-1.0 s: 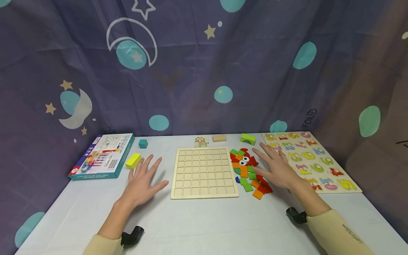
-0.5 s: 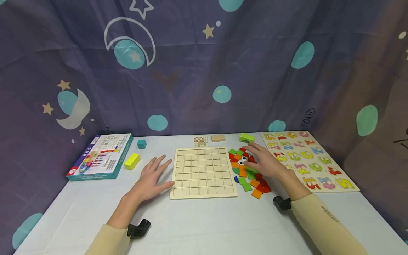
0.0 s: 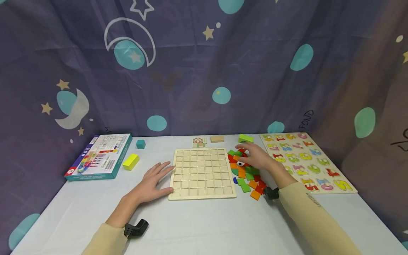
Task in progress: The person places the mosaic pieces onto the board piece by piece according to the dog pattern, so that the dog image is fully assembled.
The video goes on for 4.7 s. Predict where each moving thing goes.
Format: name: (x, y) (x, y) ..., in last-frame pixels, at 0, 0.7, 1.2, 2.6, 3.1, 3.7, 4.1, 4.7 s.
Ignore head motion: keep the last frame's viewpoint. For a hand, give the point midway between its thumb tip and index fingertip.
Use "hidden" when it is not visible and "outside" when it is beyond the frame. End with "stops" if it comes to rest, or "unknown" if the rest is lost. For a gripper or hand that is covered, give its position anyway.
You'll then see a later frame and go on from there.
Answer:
red rounded mosaic piece: (229, 157) (230, 156) (229, 156) (220, 154) (205, 153) (191, 150) (188, 153) (186, 154)
right hand: (242, 154) (235, 157) (234, 157) (226, 151) (211, 151) (197, 150) (193, 151) (191, 153)

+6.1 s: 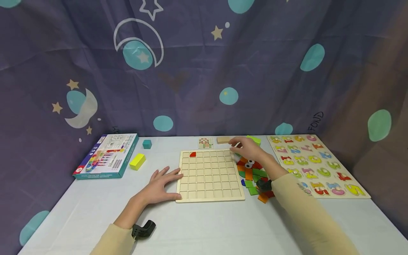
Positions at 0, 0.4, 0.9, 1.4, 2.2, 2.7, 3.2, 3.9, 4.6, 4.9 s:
orange square mosaic piece: (244, 160) (244, 160) (244, 160) (244, 160) (245, 159) (245, 158) (236, 155) (214, 152) (200, 153) (199, 153)
right hand: (235, 147) (244, 149) (251, 152) (252, 152) (248, 158) (249, 160) (241, 154) (219, 150) (205, 151) (204, 152)

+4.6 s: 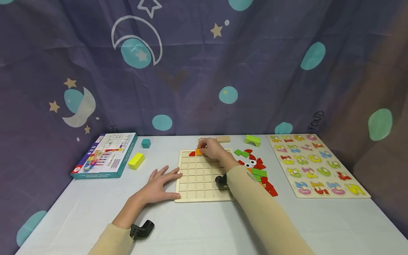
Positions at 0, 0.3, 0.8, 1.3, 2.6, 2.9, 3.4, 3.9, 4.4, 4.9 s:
right hand: (205, 150) (203, 151) (204, 153) (204, 154) (243, 150) (248, 151) (251, 152) (254, 153) (254, 150) (250, 153)

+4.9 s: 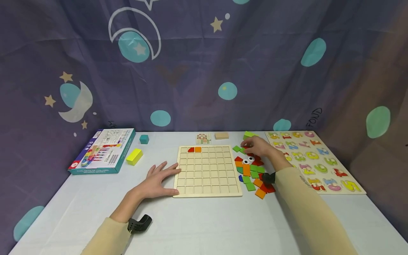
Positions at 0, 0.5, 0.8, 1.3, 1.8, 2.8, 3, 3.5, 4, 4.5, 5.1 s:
red rounded mosaic piece: (247, 147) (247, 147) (247, 147) (250, 148) (249, 148) (223, 148) (214, 147) (206, 150) stops
right hand: (249, 149) (252, 149) (253, 150) (255, 152) (254, 149) (227, 146) (219, 146) (211, 148) (211, 150) (227, 148) (243, 157)

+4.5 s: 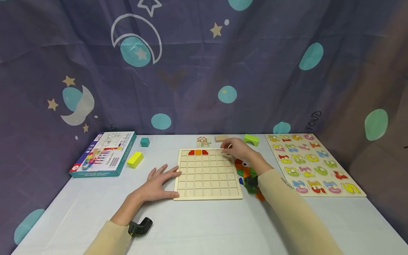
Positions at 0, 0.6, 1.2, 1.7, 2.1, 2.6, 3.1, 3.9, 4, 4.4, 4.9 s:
red rounded mosaic piece: (238, 161) (238, 161) (239, 161) (234, 155) (227, 154) (210, 155) (195, 154) (184, 158) stops
right hand: (227, 151) (243, 159) (243, 162) (238, 155) (229, 154) (215, 154) (201, 153) (189, 157) (189, 157) (188, 158) (199, 154)

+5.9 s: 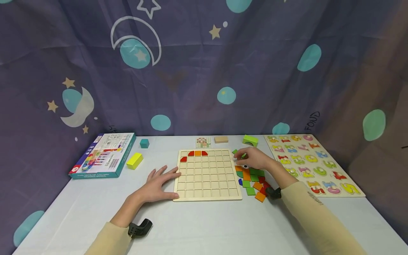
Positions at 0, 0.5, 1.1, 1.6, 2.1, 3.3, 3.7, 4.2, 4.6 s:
green square mosaic piece: (253, 171) (253, 171) (253, 170) (253, 171) (238, 163) (184, 164) stops
right hand: (240, 162) (247, 165) (257, 171) (258, 173) (242, 163) (189, 162) (188, 164) (192, 163) (212, 160)

